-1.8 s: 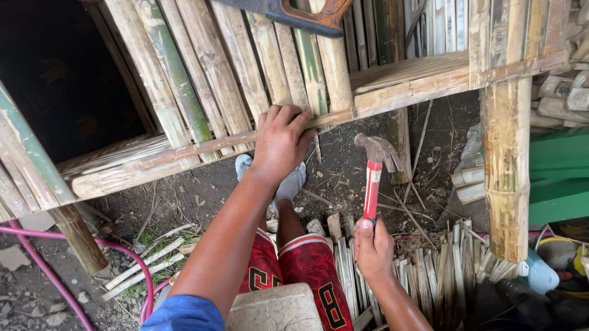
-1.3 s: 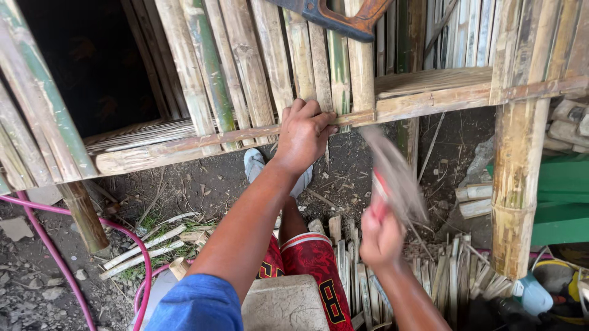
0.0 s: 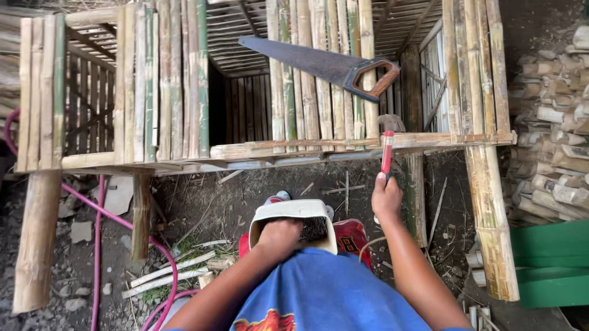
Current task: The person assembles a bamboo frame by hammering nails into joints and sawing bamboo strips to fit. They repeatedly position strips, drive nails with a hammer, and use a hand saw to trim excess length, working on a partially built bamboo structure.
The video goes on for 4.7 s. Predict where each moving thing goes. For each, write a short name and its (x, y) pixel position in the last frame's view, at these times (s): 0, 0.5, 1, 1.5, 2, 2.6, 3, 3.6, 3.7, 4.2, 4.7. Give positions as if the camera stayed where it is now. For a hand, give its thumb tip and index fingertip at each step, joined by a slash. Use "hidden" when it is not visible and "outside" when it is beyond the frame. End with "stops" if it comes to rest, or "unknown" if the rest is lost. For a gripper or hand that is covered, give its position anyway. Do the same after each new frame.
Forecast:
red-handled claw hammer: (387, 158) (346, 185) (302, 173) (302, 173) (309, 184) (310, 177) (308, 186) (317, 183) (322, 208) (296, 174) (309, 174)
left hand: (298, 237)/(295, 228) (279, 225)/(280, 221) (242, 242)/(243, 236) (233, 215)/(240, 209) (284, 140)/(284, 136) (284, 141)/(285, 136) (268, 151)/(268, 142) (266, 152)/(268, 142) (265, 153)/(269, 143) (242, 186)/(245, 176) (238, 244)/(250, 229)
right hand: (379, 174)/(381, 184) (345, 202)/(349, 213) (302, 187)/(310, 193) (297, 189)/(302, 195) (302, 198)/(304, 205) (301, 193)/(303, 202) (301, 201)/(300, 209) (298, 200)/(296, 201) (299, 201)/(299, 198) (293, 197)/(300, 201) (305, 193)/(310, 201)

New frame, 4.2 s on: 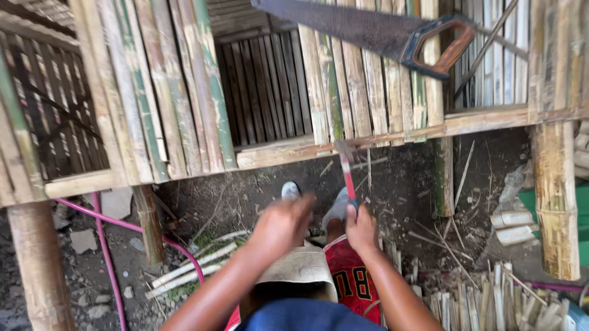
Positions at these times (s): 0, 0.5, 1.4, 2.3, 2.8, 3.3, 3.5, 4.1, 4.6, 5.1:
red-handled claw hammer: (349, 182) (364, 181) (403, 184) (426, 188) (463, 231) (407, 175) (401, 146) (394, 126) stops
hand saw with brown and black handle: (373, 33) (373, 33) (373, 33) (373, 33) (373, 33) (373, 33) (373, 33) (422, 56) (336, 167) (324, 172)
left hand: (305, 220)/(307, 206) (295, 273)/(304, 252) (378, 155)/(382, 146) (385, 143)/(384, 137) (370, 146)/(376, 127) (323, 140)/(319, 126) (310, 136)/(303, 138) (314, 139)/(308, 138) (311, 150)/(301, 144) (316, 150)/(301, 148)
right hand: (353, 212)/(356, 212) (363, 204)/(365, 210) (403, 205)/(404, 210) (423, 215)/(410, 223) (429, 224)/(418, 218) (408, 197)/(408, 197) (408, 169)/(413, 167) (429, 80)/(442, 72) (346, 251)/(348, 248) (334, 255)/(334, 252)

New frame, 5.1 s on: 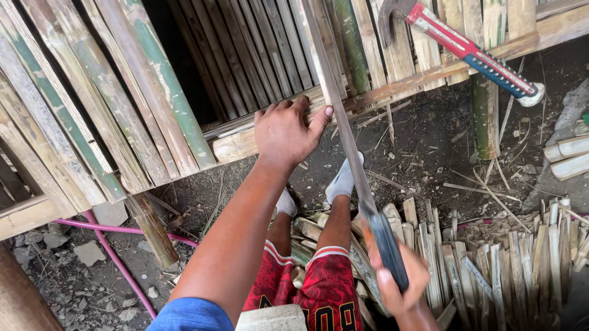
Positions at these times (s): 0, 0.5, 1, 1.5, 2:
hand saw with brown and black handle: (350, 147) (337, 95) (339, 94) (341, 105) (343, 114)
right hand: (384, 271)/(379, 260) (382, 220)/(371, 214) (379, 219)/(371, 215) (385, 233)/(375, 219) (385, 231)/(376, 222)

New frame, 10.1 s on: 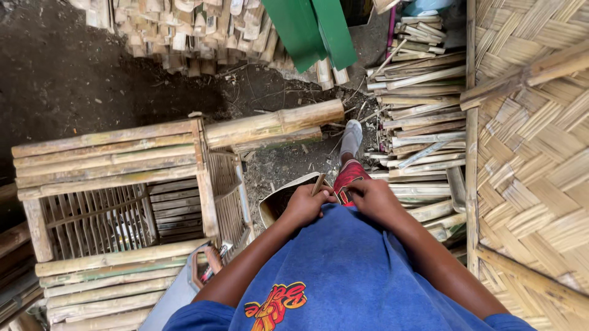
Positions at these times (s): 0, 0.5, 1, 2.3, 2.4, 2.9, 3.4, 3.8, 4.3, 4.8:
short bamboo offcut: (318, 184) (394, 113) (433, 72) (176, 38) (155, 43) outside outside outside outside outside
left hand: (327, 191)/(333, 192) (396, 119)/(394, 122) (424, 71)/(415, 69) (196, 60)/(197, 61) (176, 64)/(180, 66) (11, 48)/(20, 53) outside outside outside outside
right hand: (352, 190)/(348, 183) (406, 98)/(400, 87) (454, 61)/(453, 65) (169, 21)/(169, 20) (146, 29)/(146, 29) outside outside outside outside outside

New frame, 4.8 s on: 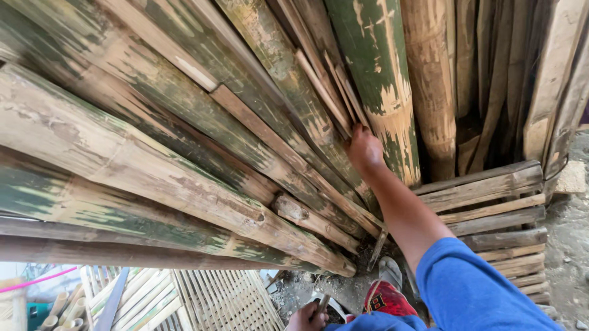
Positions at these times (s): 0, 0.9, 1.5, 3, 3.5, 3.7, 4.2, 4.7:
short bamboo offcut: (321, 306) (320, 253) (328, 234) (322, 242) (308, 250) (300, 252) (312, 259) (282, 315)
long thin bamboo strip: hidden (356, 171) (309, 157) (300, 181) (276, 192) (266, 191) (283, 172) (244, 300)
long thin bamboo strip: hidden hidden hidden (360, 149) (337, 177) (324, 193) (278, 248) outside
left hand: (322, 313)/(325, 309) (332, 249)/(333, 244) (336, 230)/(336, 223) (330, 240)/(332, 235) (317, 247)/(320, 245) (310, 249)/(313, 245) (322, 260)/(325, 254) (286, 317)/(286, 305)
right hand: (347, 141)/(359, 127) (353, 156)/(352, 142) (370, 118)/(374, 97) (355, 107)/(362, 101) unknown

